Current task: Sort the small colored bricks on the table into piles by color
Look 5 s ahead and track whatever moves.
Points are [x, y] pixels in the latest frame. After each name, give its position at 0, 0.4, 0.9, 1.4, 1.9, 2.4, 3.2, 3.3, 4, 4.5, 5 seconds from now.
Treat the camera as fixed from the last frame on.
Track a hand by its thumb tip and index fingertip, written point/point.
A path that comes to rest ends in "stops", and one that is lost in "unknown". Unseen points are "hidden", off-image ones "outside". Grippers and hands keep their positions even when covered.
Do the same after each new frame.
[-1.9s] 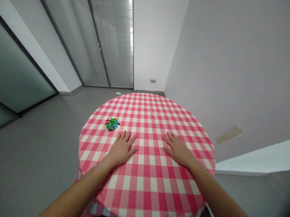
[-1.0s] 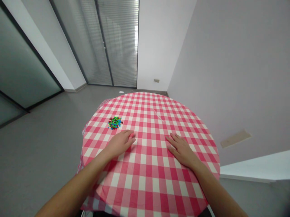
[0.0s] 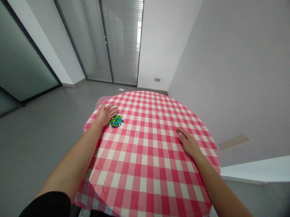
pile of small colored bricks: [116, 121] [116, 121] [118, 122] [121, 126] [121, 125] [121, 125] [121, 125] [121, 125] [125, 129] [132, 134] [141, 140]
left hand: [102, 102]/[115, 104] [103, 102]/[114, 106] [109, 102]/[121, 106] [110, 103]/[124, 107] [112, 100]/[124, 104] [102, 100]/[118, 104] [98, 111]/[112, 113] [98, 112]/[112, 112] [106, 113]/[119, 114] [116, 115]/[128, 117] [129, 118]/[141, 121]
right hand: [179, 133]/[177, 128] [179, 133]/[177, 128] [179, 133]/[176, 128] [178, 133]/[176, 128] [178, 133]/[176, 128] [176, 126]/[173, 126] [131, 103]/[126, 106] [128, 104]/[123, 107] [129, 109]/[123, 114] [137, 112]/[132, 118] [149, 118]/[143, 123]

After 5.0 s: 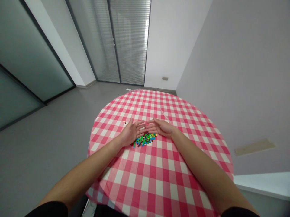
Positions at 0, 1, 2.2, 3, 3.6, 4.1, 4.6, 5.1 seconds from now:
pile of small colored bricks: [145, 139] [146, 141] [146, 141] [150, 143] [151, 143] [151, 145] stops
left hand: [132, 117]/[145, 121] [120, 109]/[132, 112] [119, 121]/[132, 123] [141, 121]/[153, 125] [145, 112]/[156, 117] [142, 115]/[153, 122] [128, 131]/[137, 129] [140, 126]/[148, 125]
right hand: [153, 118]/[147, 123] [174, 122]/[169, 123] [174, 123]/[164, 124] [173, 125]/[161, 128] [167, 123]/[160, 125] [165, 127]/[157, 130] [167, 131]/[162, 134] [164, 130]/[159, 134]

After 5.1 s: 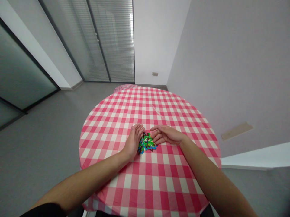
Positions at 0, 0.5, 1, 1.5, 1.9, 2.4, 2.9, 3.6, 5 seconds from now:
left hand: [132, 125]/[140, 123] [134, 114]/[145, 118] [142, 127]/[144, 129] [143, 132]/[145, 134] [146, 131]/[148, 129] stops
right hand: [156, 126]/[151, 130] [156, 127]/[151, 131] [149, 134]/[146, 133] [149, 131]/[148, 133] [151, 131]/[148, 134] [150, 131]/[148, 134] [150, 131]/[147, 132] [150, 131]/[147, 130] [151, 130]/[151, 136]

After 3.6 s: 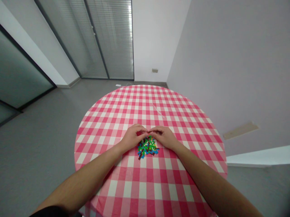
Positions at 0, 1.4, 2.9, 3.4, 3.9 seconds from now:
small dark brown brick: [149, 133] [149, 133] [149, 133] [149, 134] [137, 118]
left hand: [148, 134]/[149, 133] [148, 134]/[150, 134] [147, 135]/[149, 133] [148, 137]/[150, 134] [137, 119]/[136, 116]
right hand: [151, 133]/[148, 132] [152, 133]/[152, 138] [151, 134]/[149, 135] stops

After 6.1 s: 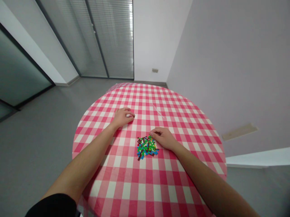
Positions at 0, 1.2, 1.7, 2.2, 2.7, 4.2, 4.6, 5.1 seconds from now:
small dark red brick: hidden hidden [140, 142] [141, 143] [148, 133] stops
left hand: [133, 117]/[134, 115] [139, 138]/[141, 139] [138, 142]/[142, 143] [140, 143]/[143, 145] [148, 135]/[147, 134] [149, 135]/[146, 133] [149, 134]/[144, 132] [149, 134]/[148, 132]
right hand: [151, 133]/[150, 137] [152, 146]/[147, 146] [151, 139]/[149, 141] [151, 139]/[149, 139] [153, 132]/[151, 132] [151, 135]/[149, 134] stops

